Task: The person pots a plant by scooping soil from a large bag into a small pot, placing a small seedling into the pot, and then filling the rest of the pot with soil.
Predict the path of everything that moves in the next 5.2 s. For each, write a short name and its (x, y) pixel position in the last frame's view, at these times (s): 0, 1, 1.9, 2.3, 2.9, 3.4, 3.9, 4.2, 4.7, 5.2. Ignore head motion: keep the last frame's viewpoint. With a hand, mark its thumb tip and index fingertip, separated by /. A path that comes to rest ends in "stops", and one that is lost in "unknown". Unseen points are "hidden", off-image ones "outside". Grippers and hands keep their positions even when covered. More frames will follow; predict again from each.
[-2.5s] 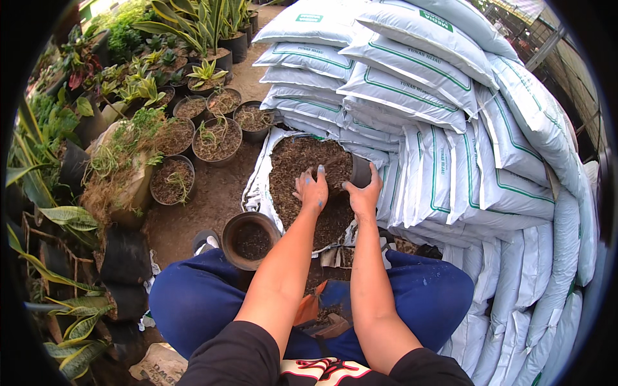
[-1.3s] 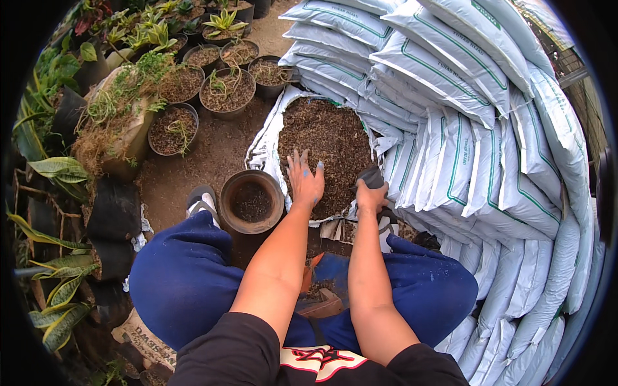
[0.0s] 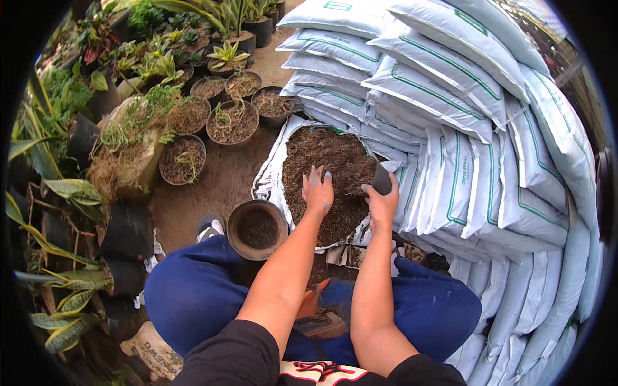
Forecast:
small dark plastic pot: (380, 179) (344, 140) (375, 177) (366, 201) (353, 194) (372, 175) (369, 154) (371, 179) (362, 190) (352, 180)
left hand: (329, 174)/(321, 167) (309, 167)/(292, 155) (327, 190)/(305, 173) (321, 181)/(300, 165) (342, 170)/(332, 163) (329, 175)/(323, 171) (319, 176)/(309, 170) (315, 176)/(304, 167) (347, 180)/(343, 174) (334, 162)/(322, 150)
right hand: (365, 187)/(387, 173) (336, 159)/(354, 131) (366, 193)/(390, 169) (352, 203)/(379, 204) (350, 186)/(361, 188) (358, 187)/(386, 169) (361, 179)/(377, 151) (363, 188)/(383, 172) (355, 192)/(371, 191) (361, 185)/(363, 191)

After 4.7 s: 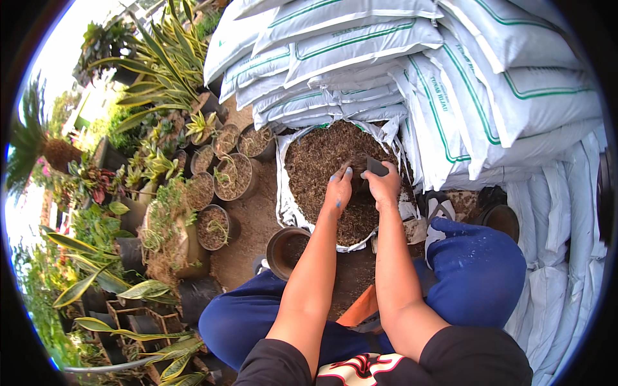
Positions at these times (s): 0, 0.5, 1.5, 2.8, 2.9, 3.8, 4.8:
small dark plastic pot: (373, 168) (352, 167) (295, 216) (285, 227) (282, 226) (278, 229) (276, 229)
left hand: (350, 168)/(347, 163) (312, 168)/(302, 161) (261, 268)/(258, 249) (264, 269)/(262, 250) (263, 270)/(263, 250) (257, 274)/(261, 251) (255, 276)/(259, 253)
right hand: (366, 174)/(383, 163) (360, 168)/(373, 169) (298, 211)/(295, 189) (287, 230)/(286, 206) (285, 229)/(284, 205) (283, 232)/(280, 210) (281, 237)/(279, 213)

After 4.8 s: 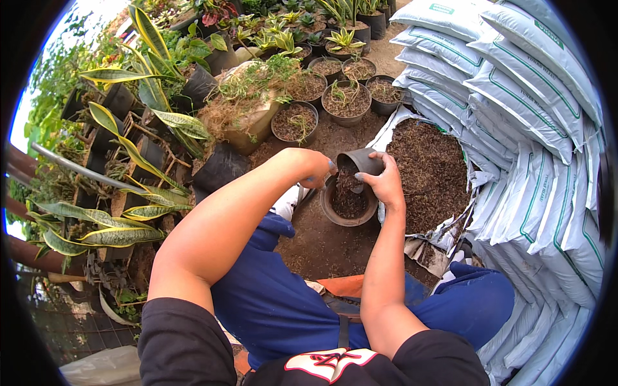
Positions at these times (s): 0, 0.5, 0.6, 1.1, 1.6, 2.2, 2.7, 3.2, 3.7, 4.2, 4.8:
small dark plastic pot: (359, 167) (371, 172) (366, 169) (355, 172) (368, 176) (371, 169) (354, 166) (371, 172) (427, 166) (439, 218) (424, 213)
left hand: (317, 187)/(332, 173) (317, 192)/(331, 179) (317, 196)/(331, 183) (313, 196)/(327, 182) (299, 186)/(325, 180) (314, 191)/(326, 178) (321, 187)/(335, 174) (343, 174)/(358, 160) (376, 161)/(381, 149) (377, 196)/(382, 195) (383, 194)/(398, 177)
right hand: (359, 177)/(372, 158) (372, 183)/(381, 163) (365, 181)/(375, 161) (357, 186)/(365, 164) (365, 188)/(374, 165) (365, 183)/(378, 163) (347, 179)/(363, 157) (367, 185)/(382, 162) (422, 163)/(442, 166) (443, 202)/(457, 209) (427, 199)/(437, 210)

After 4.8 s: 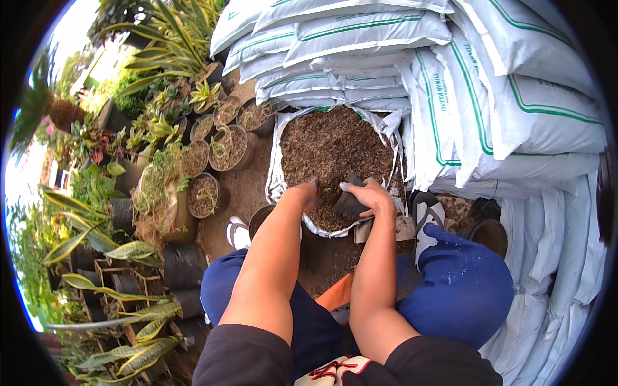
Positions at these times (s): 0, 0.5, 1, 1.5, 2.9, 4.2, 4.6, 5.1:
small dark plastic pot: (352, 197) (340, 181) (338, 149) (287, 193) (255, 216) (375, 148) (375, 139) (348, 154)
left hand: (306, 206)/(314, 179) (311, 189)/(323, 183) (283, 185)/(299, 166) (246, 227)/(253, 204) (230, 221)/(242, 194) (325, 168)/(319, 147) (325, 149)/(311, 139) (328, 144)/(328, 147)
right hand: (342, 186)/(367, 183) (335, 170)/(352, 170) (338, 158)/(356, 147) (289, 202)/(299, 169) (272, 229)/(256, 197) (362, 156)/(394, 145) (364, 153)/(391, 133) (338, 164)/(366, 150)

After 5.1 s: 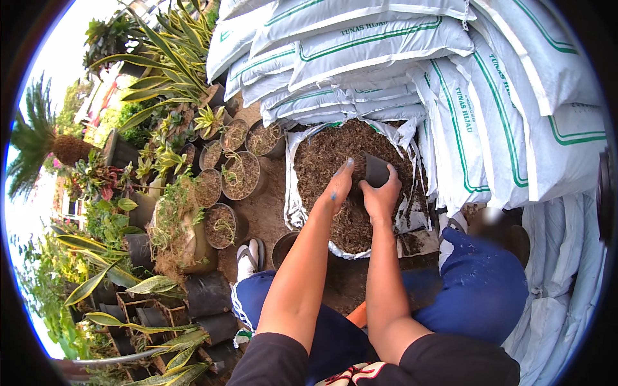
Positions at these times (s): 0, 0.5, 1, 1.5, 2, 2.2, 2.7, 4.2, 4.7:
small dark plastic pot: (373, 171) (372, 161) (311, 217) (321, 212) (316, 213) (315, 215) (312, 214) (301, 223) (302, 224)
left hand: (351, 162)/(351, 164) (319, 221)/(317, 186) (282, 247)/(280, 226) (285, 250)/(281, 232) (283, 251)/(285, 232) (279, 249)/(281, 224) (277, 253)/(280, 226) (264, 264)/(278, 232) (271, 254)/(273, 223)
right hand: (363, 183)/(391, 165) (384, 168)/(390, 162) (318, 225)/(312, 196) (324, 223)/(319, 198) (309, 236)/(305, 208) (314, 234)/(309, 206) (311, 232)/(309, 205) (302, 247)/(298, 226) (312, 239)/(308, 221)

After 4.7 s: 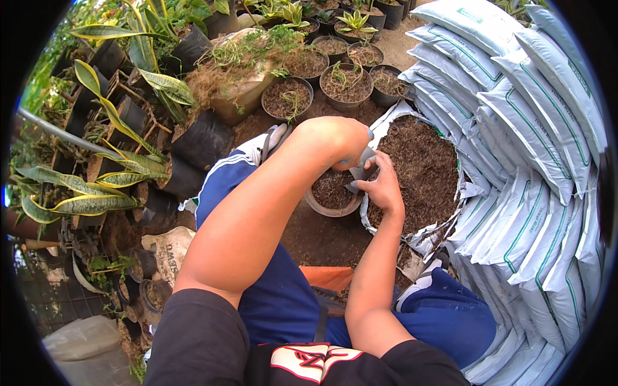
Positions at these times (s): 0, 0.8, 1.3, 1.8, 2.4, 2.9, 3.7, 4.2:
small dark plastic pot: (364, 164) (425, 180) (406, 246) (386, 238) (397, 205) (417, 187) (374, 167) (362, 161)
left hand: (345, 161)/(363, 142) (357, 165)/(375, 144) (358, 182)/(369, 159) (340, 182)/(352, 163) (356, 195)/(367, 175) (353, 191)/(367, 168) (328, 187)/(339, 164) (314, 175)/(326, 158)
right hand: (358, 182)/(372, 167) (428, 179)/(442, 179) (428, 234)/(424, 240) (408, 219)/(395, 234) (422, 198)/(409, 205) (429, 198)/(430, 197) (375, 181)/(394, 156) (362, 177)/(374, 151)

